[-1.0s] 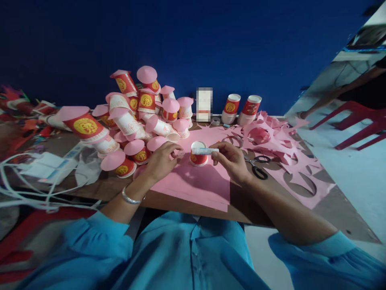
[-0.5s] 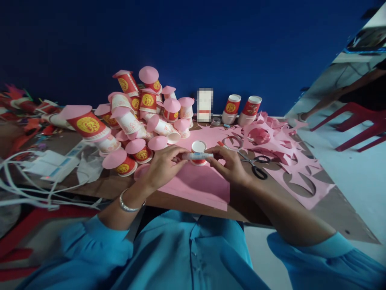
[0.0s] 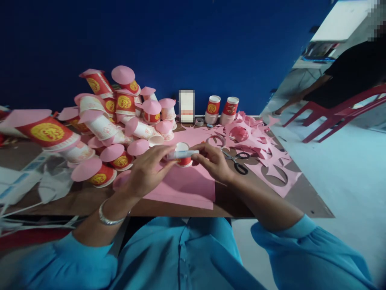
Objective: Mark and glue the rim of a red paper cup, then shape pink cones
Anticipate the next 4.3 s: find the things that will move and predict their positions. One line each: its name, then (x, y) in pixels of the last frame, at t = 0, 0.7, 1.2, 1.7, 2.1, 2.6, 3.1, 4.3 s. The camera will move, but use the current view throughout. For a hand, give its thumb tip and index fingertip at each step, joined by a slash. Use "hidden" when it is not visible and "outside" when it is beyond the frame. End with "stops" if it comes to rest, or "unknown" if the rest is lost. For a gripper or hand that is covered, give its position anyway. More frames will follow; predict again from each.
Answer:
glue tube: (182, 154) (220, 138) (215, 140) (214, 140) (215, 141) (217, 140) (221, 141) (221, 141)
pink paper cone: (121, 180) (121, 180) (121, 180) (121, 180) (121, 180) (121, 180) (121, 180) (118, 218)
left hand: (175, 158)/(177, 148) (185, 165)/(179, 143) (188, 165)/(185, 146) (186, 170)/(184, 151) (187, 173)/(185, 151) (186, 175)/(185, 149) (142, 190)/(141, 173) (108, 226)/(112, 230)
right hand: (192, 153)/(190, 150) (222, 140)/(223, 135) (212, 139)/(212, 138) (216, 141)/(216, 141) (218, 141)/(218, 138) (217, 140)/(217, 134) (191, 170)/(188, 164) (115, 227)/(113, 211)

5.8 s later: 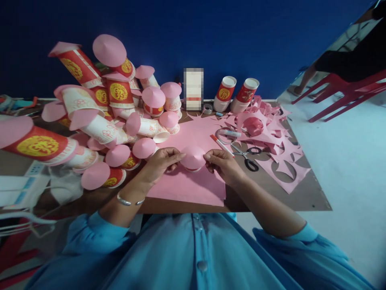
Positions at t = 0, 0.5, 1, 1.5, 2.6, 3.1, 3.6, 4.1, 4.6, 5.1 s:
left hand: (190, 155)/(178, 161) (189, 156)/(180, 160) (189, 154)/(179, 160) (189, 154)/(180, 161) (189, 154)/(178, 160) (189, 153)/(178, 160) (197, 147)/(187, 151) (192, 149)/(182, 155) (190, 157)/(180, 161) (188, 158)/(178, 164)

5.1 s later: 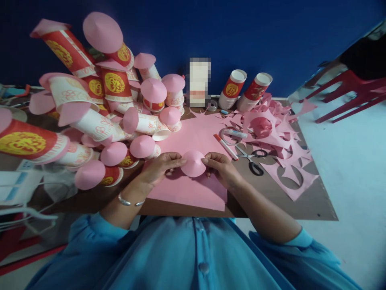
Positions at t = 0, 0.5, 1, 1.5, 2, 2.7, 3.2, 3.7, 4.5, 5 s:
left hand: (189, 161)/(178, 165) (189, 161)/(177, 164) (189, 161)/(178, 165) (189, 160)/(179, 165) (189, 160)/(179, 165) (188, 169)/(185, 152) (193, 172)/(192, 155) (194, 171)/(194, 154) (189, 170)/(187, 143) (190, 170)/(191, 146)
right hand: (202, 159)/(206, 164) (204, 156)/(207, 166) (196, 154)/(205, 160) (198, 155)/(205, 162) (201, 159)/(204, 164) (195, 176)/(202, 142) (194, 173)/(199, 145) (196, 172)/(201, 146) (195, 187)/(209, 152) (186, 185)/(200, 152)

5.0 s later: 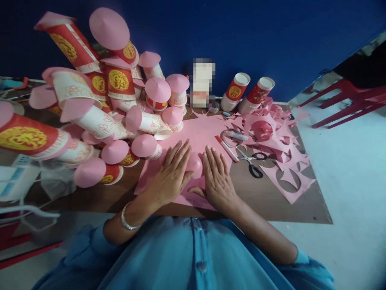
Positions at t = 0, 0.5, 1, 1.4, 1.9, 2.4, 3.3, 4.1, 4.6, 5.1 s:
left hand: (191, 171)/(194, 146) (184, 162)/(187, 143) (188, 162)/(184, 151) (188, 158)/(187, 151) (189, 154)/(188, 151) (192, 154)/(189, 149) (192, 152)/(189, 148) (197, 172)/(195, 143) (200, 172)/(198, 144) (202, 172)/(200, 145)
right hand: (187, 185)/(203, 153) (193, 184)/(208, 152) (192, 174)/(204, 139) (191, 173)/(204, 140) (191, 173)/(204, 139) (191, 174)/(205, 139) (197, 173)/(210, 140) (208, 155)/(208, 140) (204, 156)/(205, 141) (203, 167)/(203, 141)

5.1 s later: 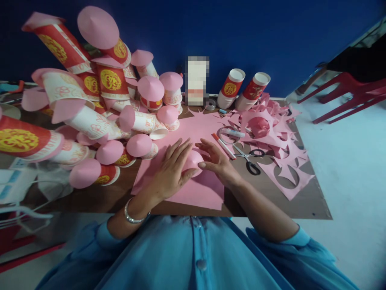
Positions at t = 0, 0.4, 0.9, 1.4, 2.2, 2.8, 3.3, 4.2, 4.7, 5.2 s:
left hand: (197, 171)/(195, 143) (197, 172)/(194, 143) (180, 163)/(176, 142) (187, 169)/(182, 146) (187, 162)/(184, 146) (190, 172)/(184, 147) (189, 170)/(186, 144) (198, 169)/(198, 146) (189, 163)/(188, 142) (183, 156)/(183, 148)
right hand: (198, 165)/(199, 139) (200, 162)/(199, 140) (198, 174)/(209, 136) (190, 176)/(202, 140) (189, 176)/(202, 141) (192, 172)/(203, 140) (203, 160)/(211, 134) (198, 166)/(198, 142) (204, 156)/(201, 142) (198, 161)/(199, 143)

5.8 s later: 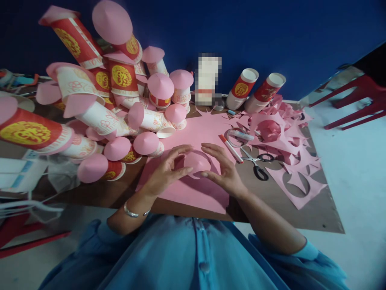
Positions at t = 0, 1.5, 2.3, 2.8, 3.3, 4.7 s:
pink paper cone: (197, 164) (197, 165) (197, 163) (196, 146) (196, 149) (195, 150)
left hand: (193, 167)/(192, 148) (193, 152)/(192, 147) (193, 176)/(192, 151) (201, 159)/(189, 147) (199, 165)/(189, 144) (189, 145)/(189, 140)
right hand: (200, 175)/(200, 148) (197, 173)/(197, 151) (213, 153)/(209, 145) (211, 152)/(210, 142) (212, 153)/(212, 141) (200, 168)/(205, 142)

